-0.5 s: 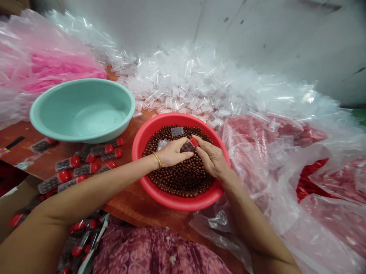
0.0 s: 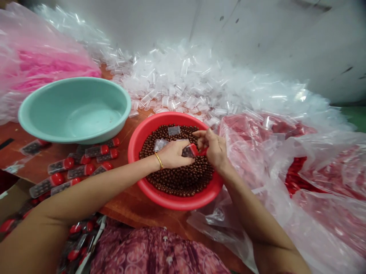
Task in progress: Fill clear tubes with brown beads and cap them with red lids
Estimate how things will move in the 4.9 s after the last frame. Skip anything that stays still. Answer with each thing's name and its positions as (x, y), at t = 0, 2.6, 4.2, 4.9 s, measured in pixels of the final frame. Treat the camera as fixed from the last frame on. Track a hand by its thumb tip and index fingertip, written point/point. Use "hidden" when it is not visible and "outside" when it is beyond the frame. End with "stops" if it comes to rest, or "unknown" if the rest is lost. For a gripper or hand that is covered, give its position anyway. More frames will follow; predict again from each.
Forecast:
clear plastic tube: hidden (170, 151) (184, 147) hidden
handful of red lids: hidden (354, 169) (184, 138) (184, 138)
left hand: (191, 160)/(189, 157) (169, 155)/(167, 151) (187, 155)/(185, 148) (178, 182)/(183, 181)
right hand: (207, 129)/(189, 135) (307, 170)/(322, 157) (198, 131)/(199, 130) (198, 130)/(198, 130)

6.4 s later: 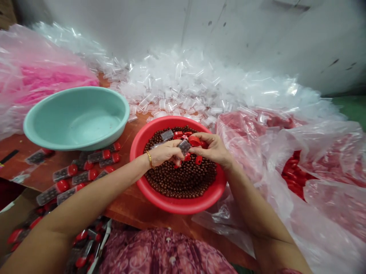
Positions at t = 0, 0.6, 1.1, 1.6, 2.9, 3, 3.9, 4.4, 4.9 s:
clear plastic tube: (184, 147) (184, 150) (183, 147) (184, 150) (187, 164) (186, 164) hidden hidden hidden
clear plastic tube: (161, 148) (161, 148) (161, 148) (161, 148) (161, 148) (161, 148) (161, 148) (170, 150) (180, 154)
red lid: (195, 141) (200, 151) (189, 140) (190, 146) (192, 163) (191, 163) hidden hidden hidden
red lid: hidden hidden hidden hidden hidden hidden hidden (198, 146) (214, 144)
left hand: (183, 158)/(186, 151) (183, 161)/(188, 155) (187, 154)/(186, 149) (187, 157)/(187, 154) (185, 171)/(184, 167) (184, 171)/(184, 166) unknown
right hand: (189, 150)/(187, 141) (194, 165)/(198, 155) (193, 144)/(184, 135) (195, 154)/(186, 136) (182, 132)/(171, 132) (182, 133)/(170, 133) (187, 168)/(185, 170) (190, 148)/(193, 155) (201, 138)/(207, 142)

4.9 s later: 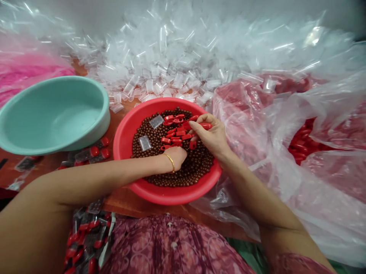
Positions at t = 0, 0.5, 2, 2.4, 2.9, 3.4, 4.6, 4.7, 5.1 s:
clear plastic tube: (169, 142) (181, 145) (175, 135) (174, 136) (172, 140) (178, 144) hidden hidden hidden
red lid: (205, 126) (196, 119) (180, 127) (179, 129) (176, 136) (183, 141) hidden hidden hidden
left hand: (177, 161)/(180, 161) (187, 156)/(187, 145) (179, 143)/(181, 135) (178, 143)/(179, 134) (172, 147)/(171, 144) (179, 153)/(176, 149) unknown
right hand: (188, 121)/(197, 125) (200, 116)/(197, 113) (184, 134)/(175, 124) (183, 137)/(174, 124) (181, 144)/(170, 134) (185, 114)/(171, 122) (191, 148)/(185, 145) (191, 146)/(189, 146) (189, 138)/(189, 141)

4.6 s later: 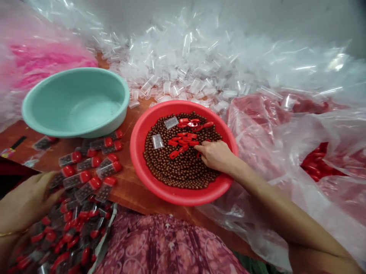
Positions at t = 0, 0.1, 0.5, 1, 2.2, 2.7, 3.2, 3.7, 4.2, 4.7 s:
clear plastic tube: (157, 141) (157, 141) hidden hidden (195, 151) (195, 143) (188, 145) (195, 155) (139, 141) hidden
red lid: hidden hidden (199, 141) (205, 133) (207, 138) (202, 135) (195, 142) (203, 154) (151, 136) hidden
right hand: (203, 153)/(196, 149) (203, 151)/(200, 151) (203, 142)/(201, 145) (204, 138)/(202, 142) (199, 147)/(195, 145) (206, 139)/(196, 131) (198, 150)/(191, 138) (200, 118)/(183, 118) (188, 125)/(177, 129) (189, 150)/(188, 152)

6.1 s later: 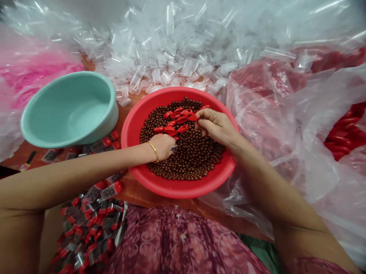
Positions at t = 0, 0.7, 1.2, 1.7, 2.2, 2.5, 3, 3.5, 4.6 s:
clear plastic tube: (173, 148) (189, 128) (183, 133) (184, 134) (185, 142) (183, 131) (180, 131) (180, 136) (181, 141)
red lid: (193, 117) (214, 99) (208, 109) (209, 116) (199, 136) (196, 116) (187, 125) (188, 131) (187, 138)
left hand: (172, 149)/(170, 149) (191, 136)/(192, 126) (188, 141)/(187, 131) (187, 144)/(188, 136) (190, 156)/(190, 146) (187, 139)/(190, 133) (185, 138)/(187, 134) (184, 145)/(184, 141) (181, 150)/(182, 147)
right hand: (199, 124)/(195, 121) (212, 108)/(210, 106) (201, 118)/(201, 113) (198, 124)/(195, 117) (191, 147)/(196, 141) (199, 119)/(191, 117) (187, 125)/(186, 133) (185, 135)/(183, 134) (180, 147)/(182, 128)

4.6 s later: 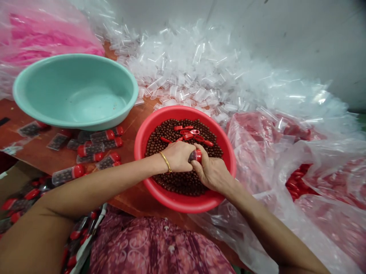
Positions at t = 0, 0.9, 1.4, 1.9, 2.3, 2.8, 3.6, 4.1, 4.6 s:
clear plastic tube: (193, 156) (194, 163) (102, 156) hidden hidden hidden hidden hidden hidden
red lid: (198, 155) (201, 164) (114, 150) hidden hidden hidden hidden hidden hidden
red lid: hidden hidden hidden (181, 130) (212, 144) (189, 166) (189, 166) (189, 166) hidden
handful of clear tubes: hidden hidden hidden hidden hidden (195, 98) (203, 86) (183, 139) (183, 139)
left hand: (190, 164)/(190, 162) (192, 169)/(194, 162) (121, 160)/(112, 158) (112, 158)/(113, 151) (176, 132)/(175, 133) (168, 96)/(161, 96) (191, 98)/(198, 91) (172, 123)/(179, 119) (188, 156)/(189, 153)
right hand: (192, 161)/(194, 144) (203, 127)/(186, 125) (180, 141)/(178, 140) (183, 140)/(181, 139) (206, 150)/(210, 151) (217, 121)/(215, 115) (194, 102)/(195, 87) (192, 126)/(189, 109) (192, 168)/(188, 162)

